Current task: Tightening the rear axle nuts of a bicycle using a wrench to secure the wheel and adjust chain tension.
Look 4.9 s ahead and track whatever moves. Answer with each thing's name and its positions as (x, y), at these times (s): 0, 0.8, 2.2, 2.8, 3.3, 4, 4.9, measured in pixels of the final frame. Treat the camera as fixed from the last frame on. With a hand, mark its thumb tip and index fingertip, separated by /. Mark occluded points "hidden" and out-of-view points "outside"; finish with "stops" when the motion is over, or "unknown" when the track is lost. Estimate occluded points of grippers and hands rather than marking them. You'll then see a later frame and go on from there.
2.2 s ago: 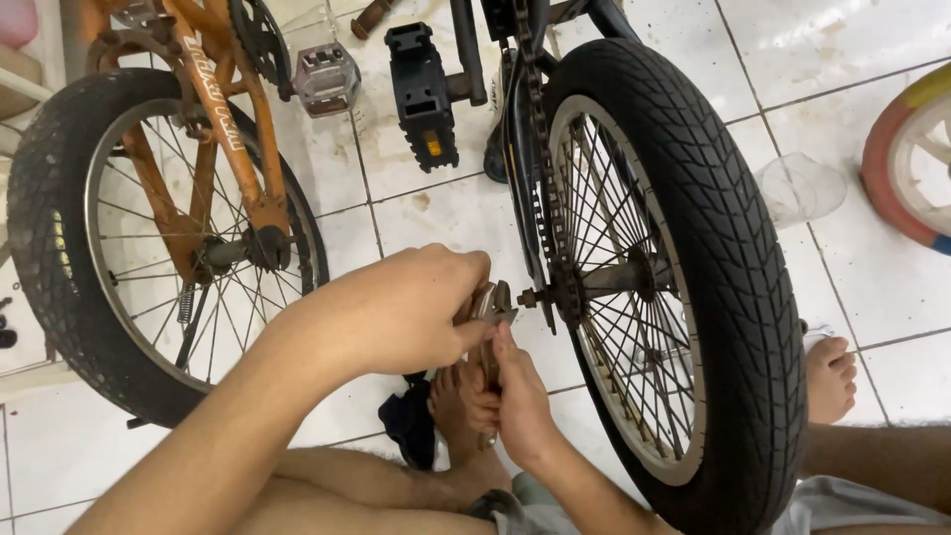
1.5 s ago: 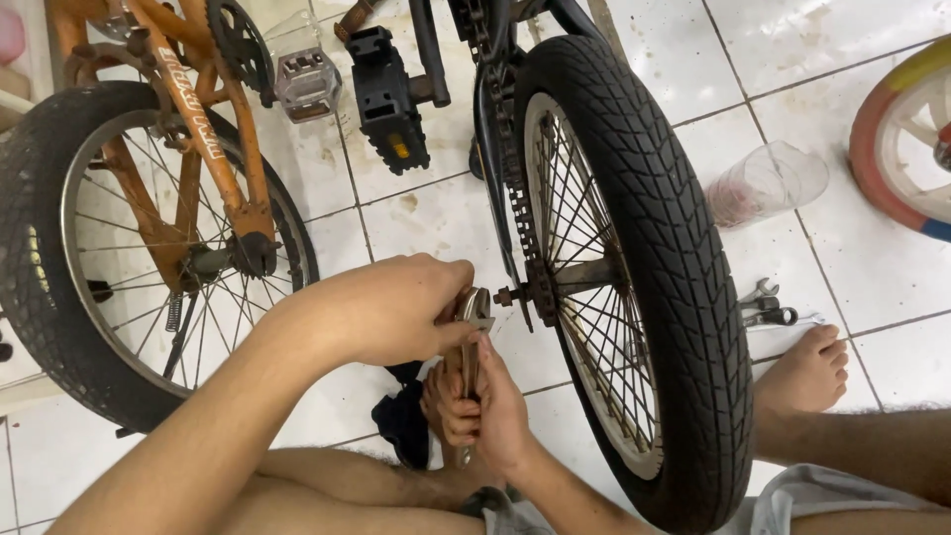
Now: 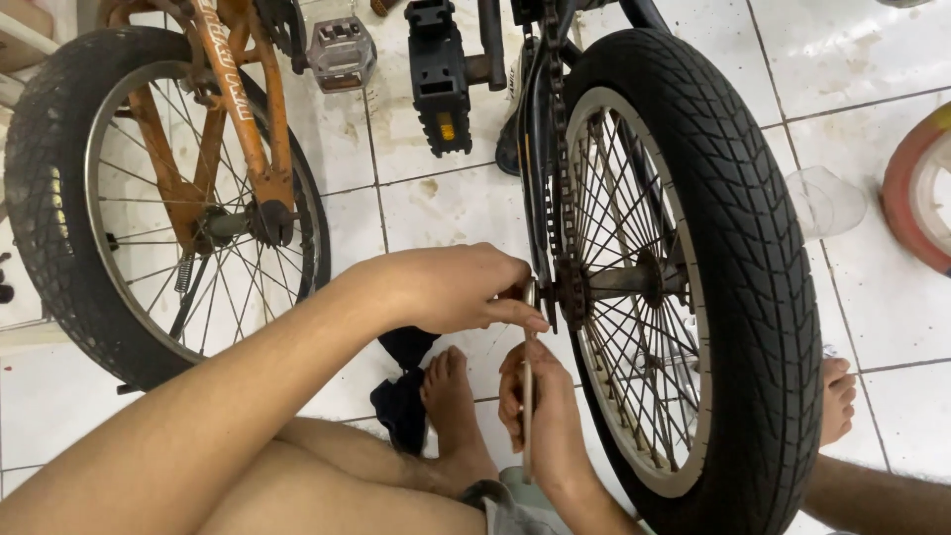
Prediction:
silver adjustable wrench: (528, 379) (535, 334) (542, 330) (546, 329) (548, 328) (536, 301) (488, 238)
left hand: (539, 329)/(497, 320) (539, 347)/(533, 342) (547, 343)/(529, 307) (549, 342)/(525, 296) (563, 367)/(532, 315) (537, 325)/(536, 287) (487, 251)/(507, 247)
right hand: (543, 349)/(507, 377) (520, 377)/(528, 337) (556, 359)/(554, 324) (552, 358)/(551, 336) (538, 360)/(560, 344) (530, 379)/(559, 338) (540, 382)/(539, 371)

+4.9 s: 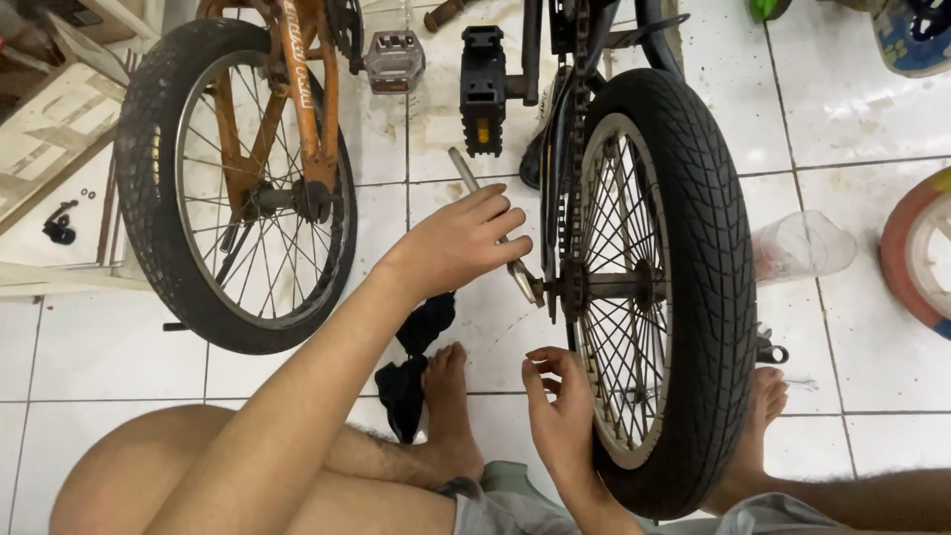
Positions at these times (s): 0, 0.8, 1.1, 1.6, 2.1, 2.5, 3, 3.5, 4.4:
silver adjustable wrench: (496, 230) (473, 273) (466, 371) (496, 381) (504, 378) (539, 385) (548, 327) (536, 290) (542, 241)
left hand: (494, 242)/(512, 240) (460, 294)/(437, 307) (486, 353)/(475, 397) (513, 358)/(495, 373) (517, 368)/(500, 361) (552, 357)/(523, 362) (546, 346)/(521, 359) (492, 313)/(515, 263) (550, 207)/(551, 230)
right hand: (528, 370)/(528, 360) (519, 365)/(515, 358) (495, 384)/(476, 360) (517, 398)/(506, 360) (521, 394)/(510, 358) (553, 426)/(548, 382) (530, 364)/(525, 333) (498, 279)/(510, 267) (537, 224)/(533, 235)

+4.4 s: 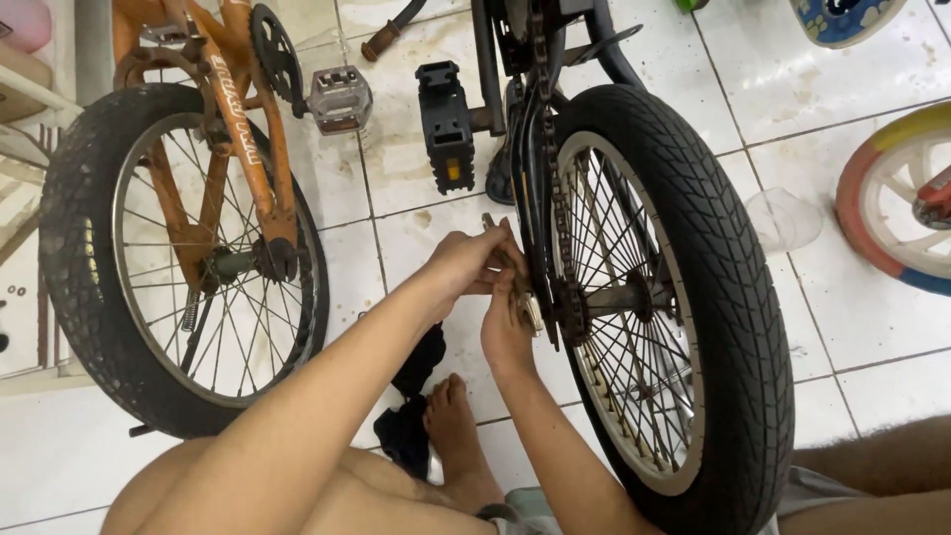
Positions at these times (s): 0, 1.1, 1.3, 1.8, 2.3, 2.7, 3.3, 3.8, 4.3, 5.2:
silver adjustable wrench: (513, 270) (511, 245) (509, 245) (512, 234) (514, 239) (508, 247) (562, 249) (551, 396) (518, 408) (525, 336)
left hand: (515, 238)/(519, 259) (519, 223)/(508, 215) (516, 220)/(512, 219) (523, 211)/(524, 221) (524, 210)/(514, 188) (520, 221)/(503, 201) (572, 281)/(561, 265) (544, 423)/(572, 372) (493, 452)/(481, 328) (547, 370)/(525, 363)
right hand: (505, 255)/(503, 263) (474, 366)/(459, 361) (474, 365)/(460, 362) (442, 391)/(433, 392) (458, 384)/(450, 381) (470, 444)/(487, 394) (493, 384)/(491, 333) (565, 358)/(533, 349) (525, 363)/(494, 368) (509, 373)/(486, 363)

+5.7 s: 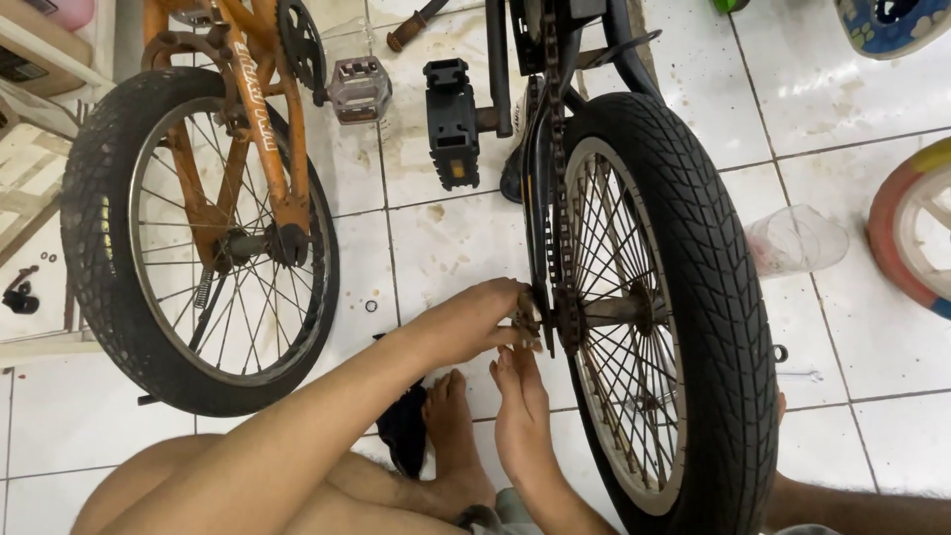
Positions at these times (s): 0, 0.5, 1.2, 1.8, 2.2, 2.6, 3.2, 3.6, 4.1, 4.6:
silver adjustable wrench: (523, 315) (498, 264) (498, 262) (511, 254) (518, 244) (512, 250) (492, 298) (484, 373) (501, 406) (528, 391)
left hand: (522, 341)/(523, 326) (497, 281)/(512, 269) (494, 264)/(500, 249) (506, 256)/(507, 260) (514, 247)/(511, 257) (501, 254)/(505, 258) (463, 303)/(496, 309) (493, 379)/(482, 382) (500, 365)/(484, 350) (505, 313)/(514, 310)
right hand: (508, 359)/(502, 338) (506, 358)/(485, 345) (511, 355)/(482, 358) (512, 355)/(485, 358) (512, 353)/(484, 358) (510, 357)/(482, 362) (485, 372)/(495, 336) (472, 383)/(456, 365) (495, 394)/(471, 404) (508, 392)/(495, 402)

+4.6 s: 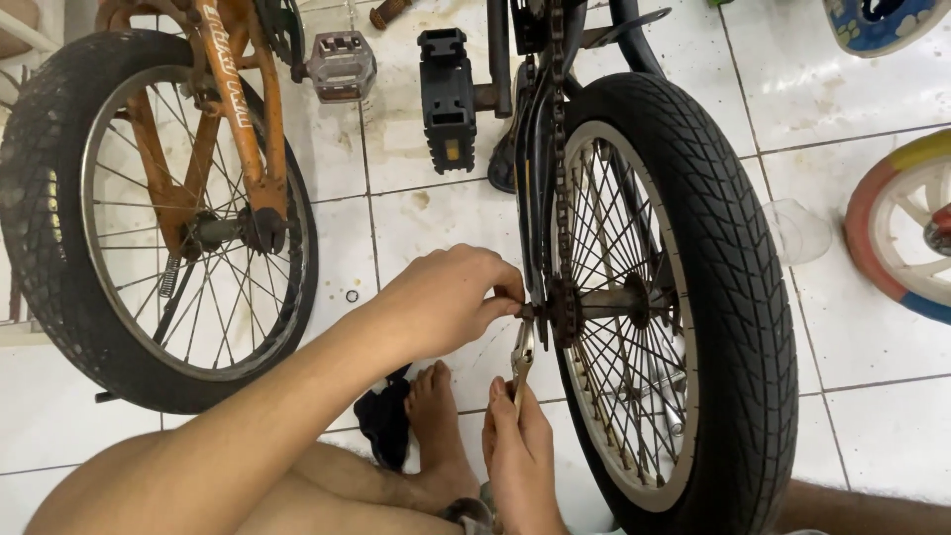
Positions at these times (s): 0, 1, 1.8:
silver adjustable wrench: (517, 389) (532, 331) (518, 301)
left hand: (499, 310)/(508, 307) (472, 360)/(464, 332) (515, 249)/(511, 266)
right hand: (497, 390)/(483, 400) (514, 331)/(502, 362) (508, 259)/(497, 281)

